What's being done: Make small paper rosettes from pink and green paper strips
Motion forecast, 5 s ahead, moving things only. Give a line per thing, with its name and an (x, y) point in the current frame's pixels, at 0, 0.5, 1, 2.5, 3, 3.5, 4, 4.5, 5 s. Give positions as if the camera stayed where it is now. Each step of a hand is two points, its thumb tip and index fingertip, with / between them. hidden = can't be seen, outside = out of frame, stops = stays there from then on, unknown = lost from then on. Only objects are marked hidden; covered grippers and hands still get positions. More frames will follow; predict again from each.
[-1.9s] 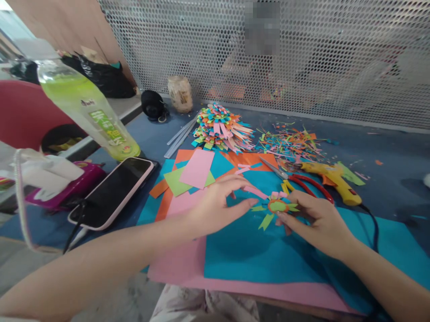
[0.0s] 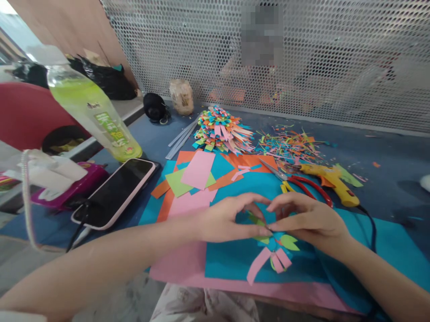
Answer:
pink and green paper rosette: (275, 244) (268, 202) (271, 205) (261, 194) (270, 204) (267, 198) (262, 193) (258, 187) (257, 186)
left hand: (268, 238)/(274, 210) (259, 202)/(258, 191) (260, 210)/(257, 199) (256, 198)/(248, 192) (263, 207)/(256, 199) (259, 202)/(252, 196) (256, 199)/(247, 194) (253, 192)/(245, 187) (254, 191)/(245, 188)
right hand: (283, 226)/(271, 232) (281, 210)/(271, 191) (274, 219)/(271, 203) (276, 203)/(268, 187) (269, 220)/(273, 222) (291, 184)/(285, 186) (331, 165)/(327, 163) (317, 178)/(334, 190) unknown

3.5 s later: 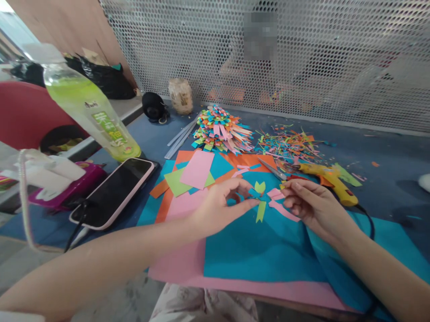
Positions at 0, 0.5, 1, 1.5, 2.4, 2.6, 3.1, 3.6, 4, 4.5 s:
pink and green paper rosette: (265, 198) (261, 193) (256, 186) (256, 186) (247, 180) stops
yellow hot glue gun: (329, 178) (329, 178) (329, 175) (326, 172) (317, 162) stops
left hand: (258, 202)/(251, 195) (255, 199)/(246, 194) (251, 191)/(244, 187) (252, 191)/(244, 187) (246, 184)/(234, 186) stops
right hand: (290, 184)/(284, 185) (330, 165)/(326, 162) (316, 178)/(333, 189) unknown

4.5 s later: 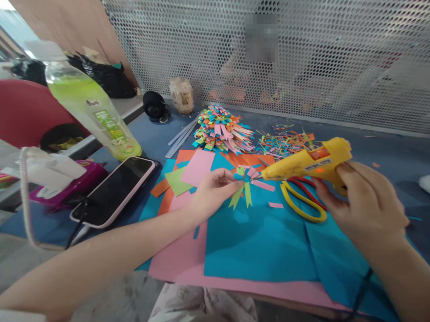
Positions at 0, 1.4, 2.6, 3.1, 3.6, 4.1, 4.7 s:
pink and green paper rosette: (247, 179) (245, 172) (262, 194) (271, 206) (274, 214) (269, 208) (270, 214)
yellow hot glue gun: (316, 161) (334, 149) (340, 175) stops
left hand: (245, 182)/(234, 183) (242, 175)/(232, 176) (257, 198)/(247, 195) (263, 209)/(255, 206) (266, 217)/(262, 213) (268, 205)/(264, 195) (248, 185)/(249, 182)
right hand: (317, 188)/(336, 161) (320, 171)/(348, 152) (284, 222)/(278, 220) (276, 221)/(287, 222) (273, 222)/(286, 225) (279, 209)/(273, 188) (278, 214)/(283, 215)

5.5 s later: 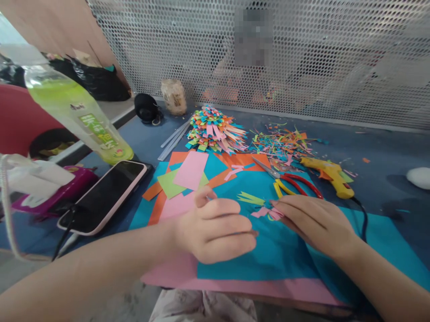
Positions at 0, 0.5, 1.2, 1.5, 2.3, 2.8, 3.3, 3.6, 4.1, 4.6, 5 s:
pink and green paper rosette: (267, 209) (272, 213) (269, 217) (269, 217) (267, 216) (261, 217) (261, 219) (261, 219) (261, 219) (260, 212) (262, 209)
left hand: (247, 232)/(249, 240) (252, 218)/(264, 215) (255, 222)/(263, 217) (253, 222)/(263, 215) (254, 222)/(261, 212) (251, 207)/(258, 193) (252, 205)/(258, 196) (252, 204)/(257, 196) (254, 204)/(257, 195) (253, 204)/(251, 192) (249, 195)/(247, 187)
right hand: (281, 214)/(275, 209) (286, 221)/(276, 216) (285, 224)/(272, 218) (284, 222)/(271, 218) (279, 219)/(270, 216) (266, 215)/(267, 219) (265, 214)/(269, 220) (264, 214)/(270, 219) (263, 214)/(269, 219) (264, 218)/(268, 215) (268, 210)/(274, 208)

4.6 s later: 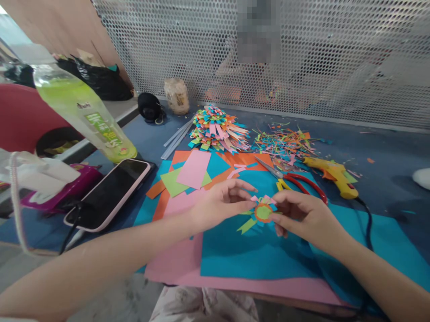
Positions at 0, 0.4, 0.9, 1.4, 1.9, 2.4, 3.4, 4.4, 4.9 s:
pink and green paper rosette: (263, 211) (266, 209) (267, 209) (267, 207) (266, 208) (261, 229) (262, 223) (262, 221) (265, 217)
left hand: (256, 203)/(254, 192) (252, 194)/(250, 186) (254, 203)/(257, 189) (252, 197)/(251, 185) (234, 168)/(232, 162) (260, 215)/(261, 192) (255, 207)/(255, 187) (228, 163)/(217, 155) (232, 168)/(232, 159)
right hand: (267, 217)/(271, 214) (271, 209)/(277, 207) (272, 208)/(278, 208) (273, 207)/(280, 206) (271, 208)/(277, 210) (264, 223)/(269, 225) (265, 220)/(272, 223) (267, 218)/(272, 221) (271, 216)/(276, 219)

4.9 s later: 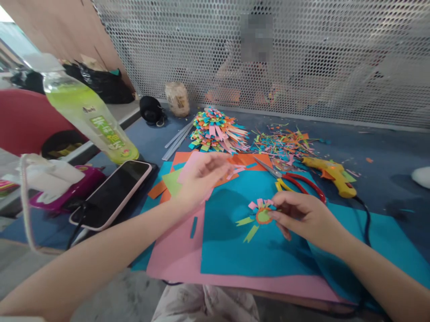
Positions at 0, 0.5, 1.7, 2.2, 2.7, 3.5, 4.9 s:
pink and green paper rosette: (263, 216) (264, 210) (263, 206) (260, 212) stops
left hand: (231, 168)/(231, 159) (251, 206)/(256, 188) (245, 192)/(251, 174) (250, 202)/(260, 181) (251, 204)/(261, 184) (248, 207)/(267, 179) (248, 211)/(268, 199)

